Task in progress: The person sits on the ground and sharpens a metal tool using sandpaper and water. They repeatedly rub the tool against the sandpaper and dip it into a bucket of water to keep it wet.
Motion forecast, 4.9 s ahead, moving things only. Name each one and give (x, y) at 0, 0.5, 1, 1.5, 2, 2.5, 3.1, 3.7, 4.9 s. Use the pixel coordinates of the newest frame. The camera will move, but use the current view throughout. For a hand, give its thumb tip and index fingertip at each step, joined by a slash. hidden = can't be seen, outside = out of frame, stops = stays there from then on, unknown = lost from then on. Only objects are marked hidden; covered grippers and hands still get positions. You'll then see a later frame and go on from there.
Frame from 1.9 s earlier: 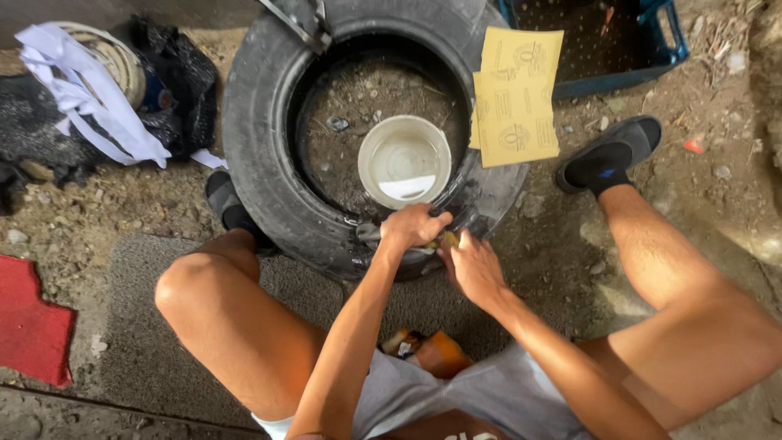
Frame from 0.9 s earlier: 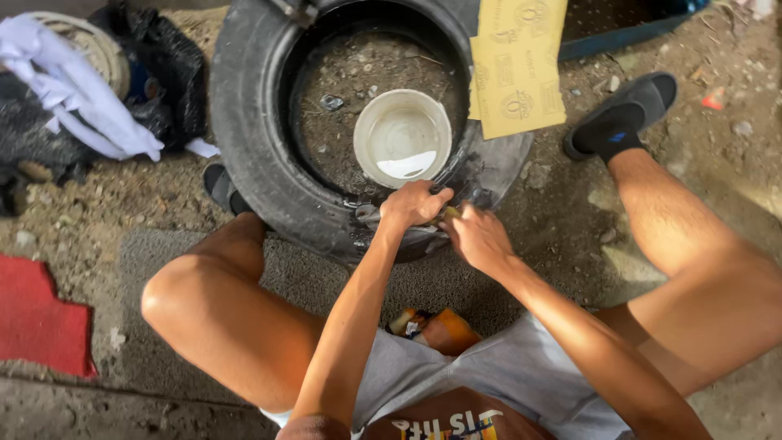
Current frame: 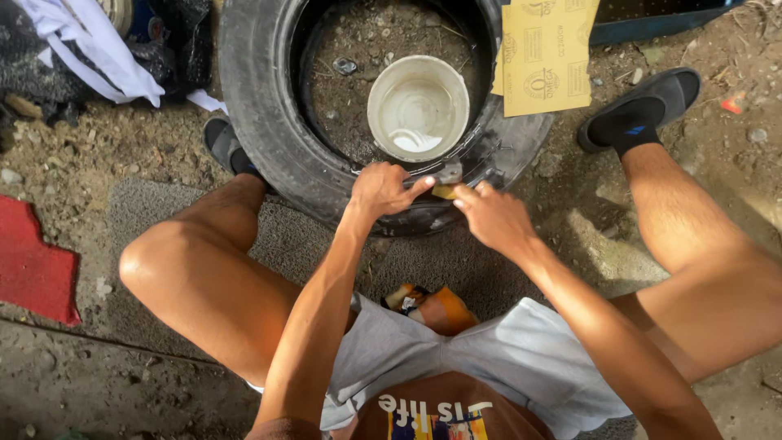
small folded black and yellow sandpaper piece: (447, 192) (452, 187) (462, 182) (463, 186) (461, 187) (465, 188) (470, 186) (461, 185) (470, 189)
left hand: (431, 182)/(395, 194) (438, 178)/(396, 199) (439, 175)/(399, 195) (442, 181)/(402, 199) (441, 178)/(402, 196) (439, 180)/(400, 199) (439, 181)/(401, 199) (438, 180)/(395, 199) (442, 194)/(402, 207)
right hand: (462, 202)/(457, 194) (466, 193)/(460, 183) (459, 188)/(456, 190) (463, 189)/(466, 195) (476, 195)/(469, 185) (479, 196)/(473, 197) (468, 193)/(486, 208) (471, 192)/(464, 185) (470, 203)/(473, 203)

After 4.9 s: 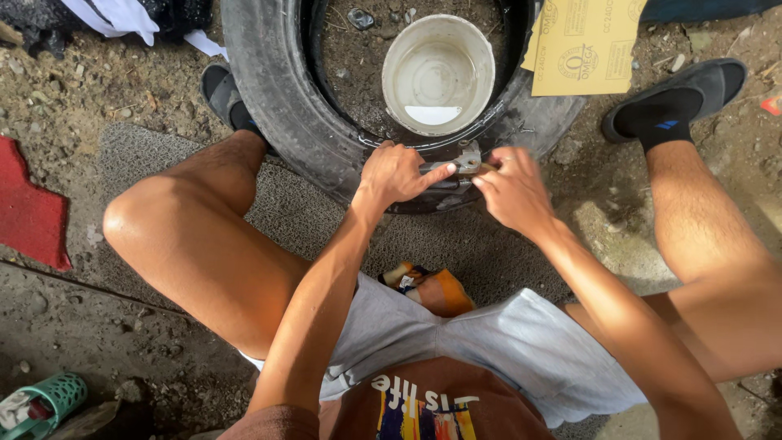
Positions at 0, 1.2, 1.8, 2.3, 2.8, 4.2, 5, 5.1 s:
small folded black and yellow sandpaper piece: (481, 169) (489, 166) (490, 168) (500, 163) (487, 165) (499, 168) (498, 168) (493, 164)
right hand: (479, 184)/(483, 184) (481, 181)/(486, 180) (484, 182)/(484, 178) (492, 176)/(492, 171) (477, 180)/(484, 178) (491, 179)/(490, 177) (500, 176)/(497, 177) (481, 178)/(481, 179)

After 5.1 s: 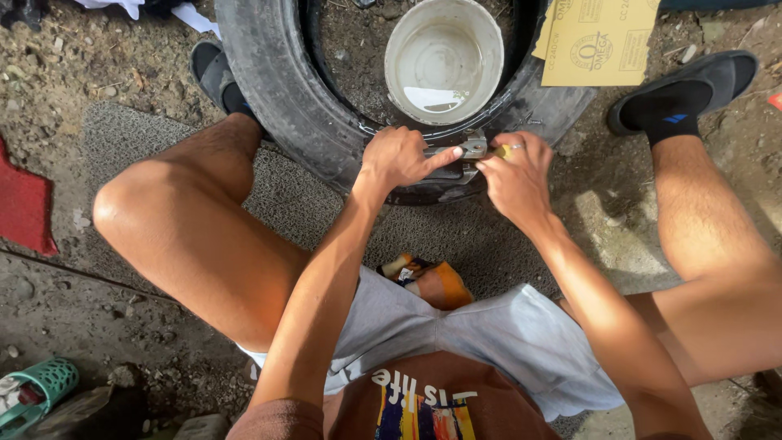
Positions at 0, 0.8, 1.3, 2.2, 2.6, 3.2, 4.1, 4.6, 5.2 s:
small folded black and yellow sandpaper piece: (495, 154) (496, 155) (501, 156) (504, 155) (486, 154) (489, 165) (480, 167) (528, 155) (513, 151)
right hand: (483, 168)/(483, 170) (481, 170)/(481, 167) (483, 166)/(482, 168) (485, 166)/(488, 167) (471, 169)/(476, 164) (484, 175)/(484, 166) (481, 181)/(480, 173) (529, 168)/(520, 170) (515, 167)/(519, 153)

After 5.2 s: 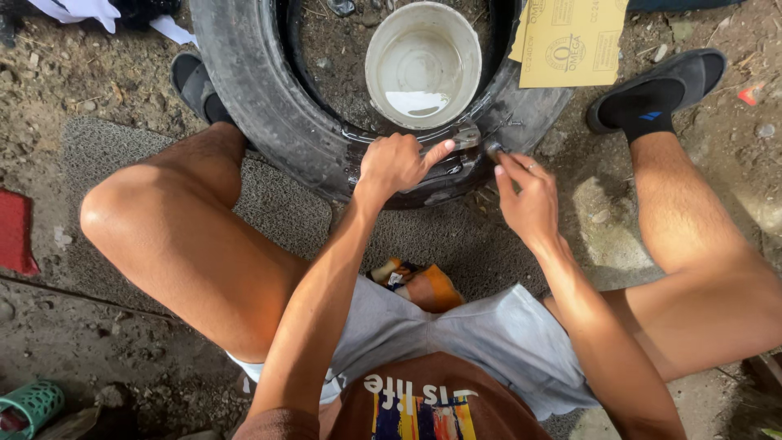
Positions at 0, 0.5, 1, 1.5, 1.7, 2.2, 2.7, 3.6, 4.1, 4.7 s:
small folded black and yellow sandpaper piece: (496, 153) (486, 157) (490, 151) (490, 151) (490, 160) (487, 157) (492, 153) (488, 158) (493, 151) (510, 143)
left hand: (449, 146)/(404, 171) (457, 155)/(412, 174) (458, 161)/(413, 181) (458, 159)/(413, 176) stops
right hand: (499, 168)/(502, 154) (475, 175)/(482, 173) (484, 168)/(484, 164) (476, 163)/(473, 157) (476, 169)/(478, 162) (473, 168)/(476, 166) (482, 168)/(484, 163) (479, 168)/(485, 170) (484, 160)/(482, 157) (489, 158)/(480, 153)

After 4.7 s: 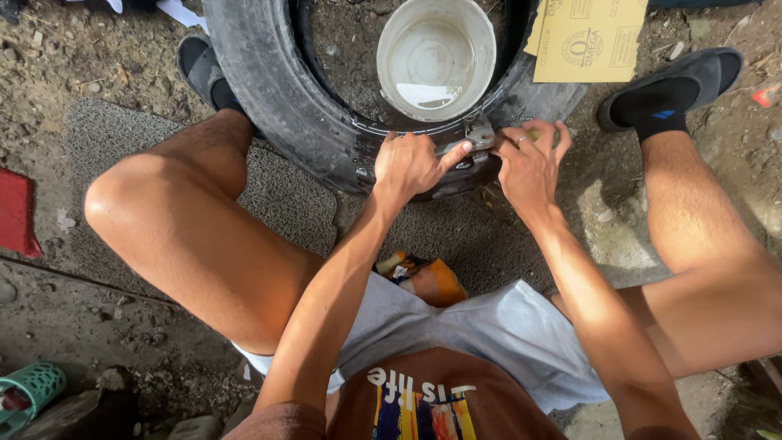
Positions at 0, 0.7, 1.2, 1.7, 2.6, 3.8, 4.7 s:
grey metal tool with curved arms: (456, 143) (457, 142) (457, 143) (455, 142) (453, 143) (401, 109) (387, 104)
small folded black and yellow sandpaper piece: (519, 138) (514, 140) (500, 149) (489, 151) (487, 152) (444, 72) (444, 53)
left hand: (468, 148)/(419, 167) (468, 150)/(419, 171) (470, 148)/(422, 165) (468, 147)/(419, 168) (465, 151)/(417, 169) (395, 103)/(375, 145) (375, 92)/(375, 141)
right hand: (498, 153)/(488, 148) (498, 153)/(489, 152) (498, 159)/(490, 153) (484, 166)/(490, 167) (485, 163)/(490, 161) (441, 66)/(449, 78) (442, 37)/(429, 54)

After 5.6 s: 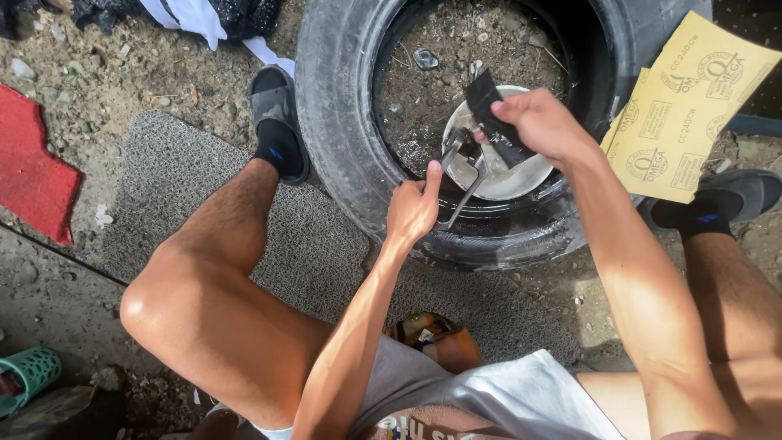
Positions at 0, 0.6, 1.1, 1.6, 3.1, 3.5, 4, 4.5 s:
grey metal tool with curved arms: (456, 169) (444, 175) (466, 194) (485, 224) (459, 237) (463, 233) (460, 216) (465, 219)
small folded black and yellow sandpaper piece: (496, 119) (494, 148) (508, 130) (525, 198) (536, 233) (513, 226) (507, 231) (513, 259)
left hand: (436, 163)/(430, 198) (410, 163)/(414, 212) (441, 172)/(430, 219) (484, 209)/(467, 224) (454, 227)/(461, 221) (467, 271)/(462, 252) (464, 277)/(458, 251) (462, 231)/(429, 186)
right hand: (494, 106)/(479, 124) (489, 131)/(484, 137) (509, 119)/(491, 132) (531, 195)/(516, 198) (537, 239)/(534, 222) (516, 235)/(520, 228) (497, 239)/(509, 243) (511, 249)/(514, 240)

